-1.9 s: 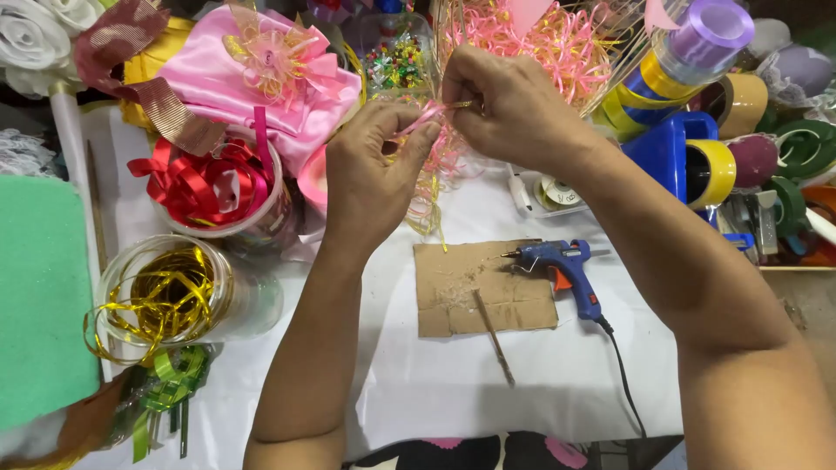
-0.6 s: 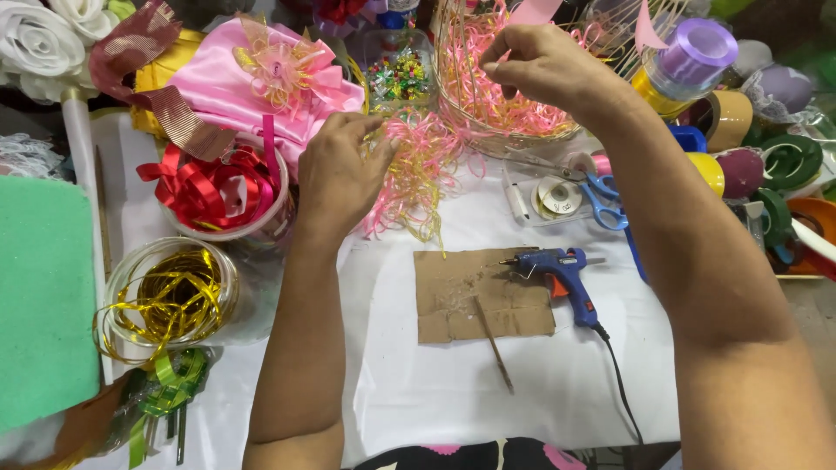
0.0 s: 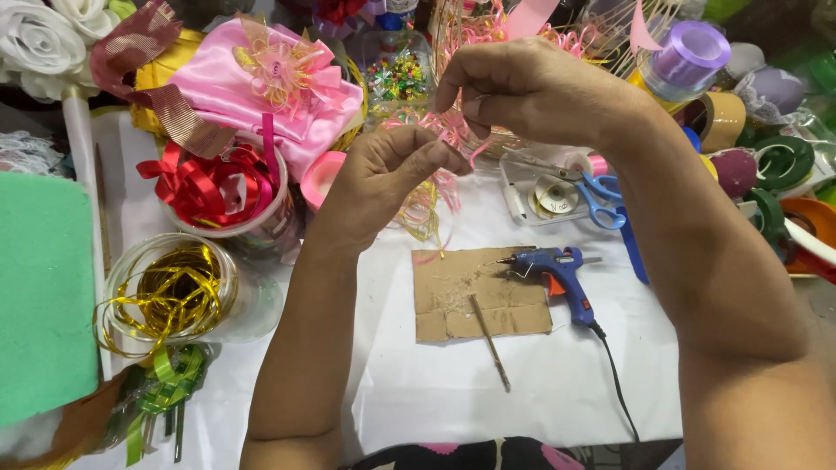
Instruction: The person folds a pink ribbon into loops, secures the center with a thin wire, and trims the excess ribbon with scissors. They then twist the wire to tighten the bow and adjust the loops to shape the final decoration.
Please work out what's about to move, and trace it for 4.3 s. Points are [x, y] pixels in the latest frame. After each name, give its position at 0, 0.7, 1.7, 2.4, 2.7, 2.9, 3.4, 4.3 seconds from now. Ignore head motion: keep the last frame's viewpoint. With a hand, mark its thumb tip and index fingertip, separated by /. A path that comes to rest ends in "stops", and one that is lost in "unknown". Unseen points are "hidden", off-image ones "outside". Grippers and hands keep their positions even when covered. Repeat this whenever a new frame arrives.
thin pink ribbon (bow): [451, 136] [431, 144] [400, 128] [361, 125] [360, 124] [364, 128] [416, 147] [366, 130]
left hand: [445, 146]/[460, 165] [439, 145]/[460, 125] [406, 126]/[416, 70] [349, 98]/[334, 43] [354, 100]/[344, 48] [358, 105]/[355, 50] [423, 162]/[452, 137] [362, 106]/[348, 47]
right hand: [481, 109]/[442, 115] [477, 134]/[428, 91] [414, 170]/[393, 150] [444, 173]/[441, 198] [450, 189]/[464, 195] [467, 179]/[473, 187] [445, 140]/[427, 86] [428, 195]/[419, 216]

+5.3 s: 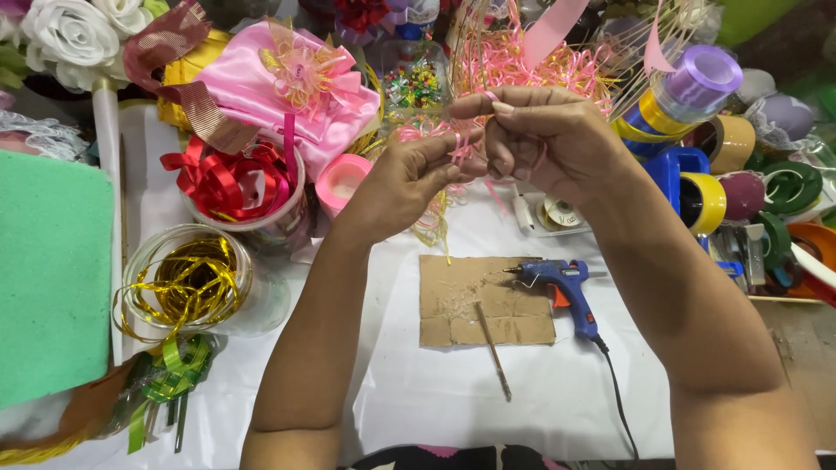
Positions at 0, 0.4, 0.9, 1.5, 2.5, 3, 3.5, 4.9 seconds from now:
thin pink ribbon (bow): [462, 149] [470, 160] [434, 147] [424, 131] [461, 148] [428, 137] [425, 128] [405, 129]
left hand: [466, 169]/[484, 138] [471, 184]/[492, 177] [438, 155]/[465, 125] [430, 129]/[443, 86] [469, 165]/[486, 138] [433, 125]/[443, 94] [431, 126]/[439, 94] [398, 104]/[411, 82]
right hand: [497, 118]/[455, 109] [500, 83]/[462, 65] [470, 150]/[436, 128] [458, 194]/[458, 218] [475, 98]/[463, 130] [455, 159]/[444, 154] [442, 173]/[431, 170] [433, 175]/[437, 173]

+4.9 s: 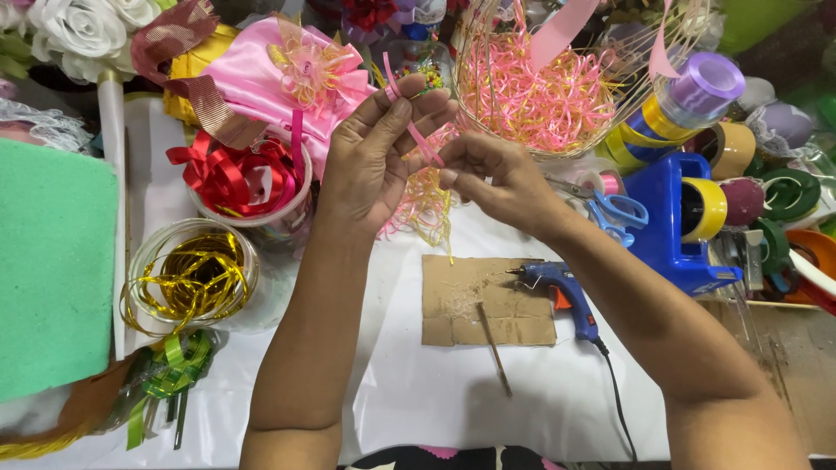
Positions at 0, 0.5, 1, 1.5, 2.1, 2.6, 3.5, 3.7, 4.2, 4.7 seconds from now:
thin pink ribbon (bow): [413, 129] [415, 129] [416, 120] [463, 107] [455, 121] [453, 117] [445, 122] stops
left hand: [407, 104]/[420, 83] [414, 107]/[428, 89] [418, 108]/[432, 89] [426, 118]/[428, 105] [442, 128]/[452, 118] [447, 123]/[455, 114] [454, 129]/[455, 116] [458, 131]/[459, 118] [457, 128]/[458, 114] [451, 123]/[457, 117]
right hand: [439, 175]/[443, 174] [429, 153]/[420, 153] [422, 148]/[428, 151] [468, 127]/[468, 121] [458, 148]/[457, 138] [457, 143]/[458, 137] [462, 137]/[464, 138] stops

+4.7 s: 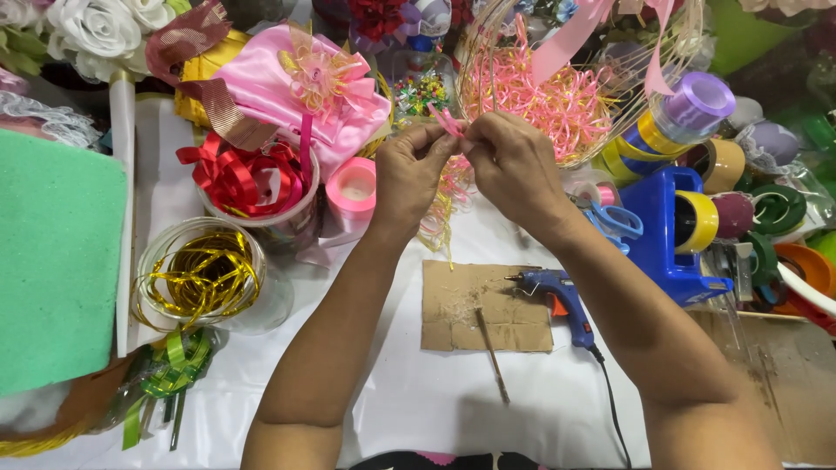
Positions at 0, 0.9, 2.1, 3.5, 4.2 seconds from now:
thin pink ribbon (bow): [451, 127] [445, 130] [458, 138] [532, 186] [530, 245]
left hand: [456, 132]/[462, 126] [453, 135]/[456, 130] [476, 139]/[473, 142] [537, 195]/[535, 198] [516, 249]/[520, 244]
right hand: [465, 141]/[471, 145] [480, 144]/[479, 140] [473, 158]/[472, 158] [695, 220]/[683, 195] [610, 244]/[612, 225]

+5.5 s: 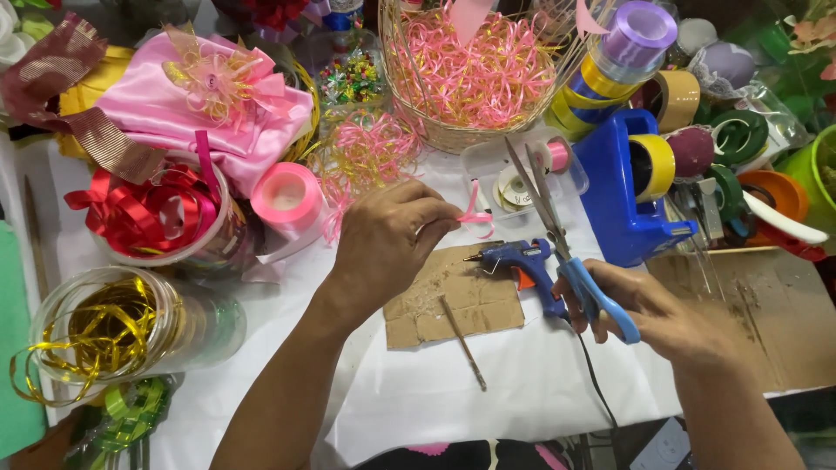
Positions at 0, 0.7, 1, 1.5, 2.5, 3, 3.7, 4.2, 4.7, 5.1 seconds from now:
thin pink ribbon (bow): [473, 217] [470, 215] [471, 216] [471, 217] [471, 221] [473, 223] [476, 239] stops
blue-handled scissors: [559, 243] [535, 253] [534, 254] [532, 254] [530, 260] [532, 261] [545, 261] stops
left hand: [458, 216]/[457, 217] [456, 219]/[453, 219] [456, 220]/[455, 221] [457, 221]/[456, 222] [460, 223]/[457, 224] [458, 225]/[459, 226] [469, 249]/[466, 243] stops
right hand: [596, 316]/[556, 298] [582, 322]/[553, 306] [578, 323]/[556, 314] [578, 324]/[559, 316] [573, 327]/[563, 328] [577, 329]/[563, 323] [590, 326]/[575, 322] [591, 330]/[582, 326] [594, 329]/[587, 326] [594, 327]/[591, 328]

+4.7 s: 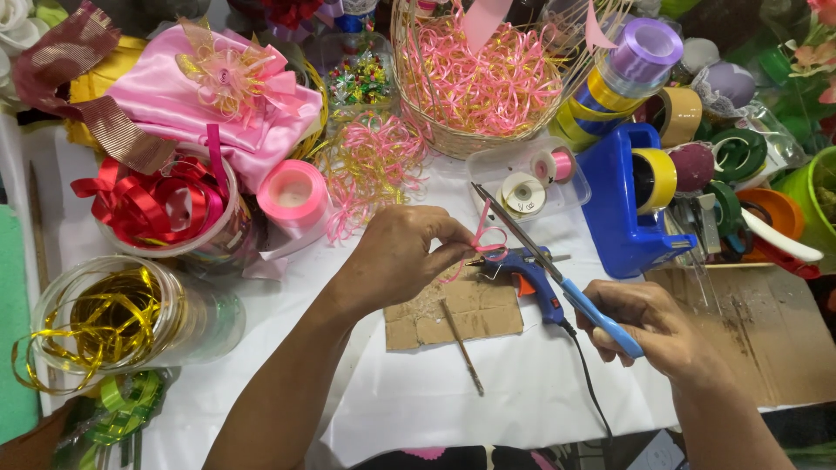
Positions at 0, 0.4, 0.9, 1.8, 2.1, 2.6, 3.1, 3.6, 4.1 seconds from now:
thin pink ribbon (bow): [481, 244] [481, 243] [380, 149] [433, 233] [445, 236] [447, 236] [451, 238] [454, 240] [422, 186]
blue-handled scissors: [550, 268] [554, 267] [615, 226] [521, 278] [519, 277] [517, 270] [518, 269] [519, 266] [613, 210]
left hand: [475, 252]/[471, 248] [474, 253]/[470, 249] [385, 160]/[378, 151] [434, 231]/[446, 233] [445, 240]/[457, 236] [441, 238]/[460, 234] [445, 239]/[462, 233] [448, 240]/[466, 236] [433, 204]/[438, 186]
right hand: [595, 337]/[587, 334] [595, 335]/[591, 336] [639, 312]/[593, 281] [546, 363]/[529, 346] [541, 355]/[528, 343] [540, 340]/[526, 332] [540, 340]/[531, 339] [543, 339]/[532, 335] [621, 263]/[625, 262]

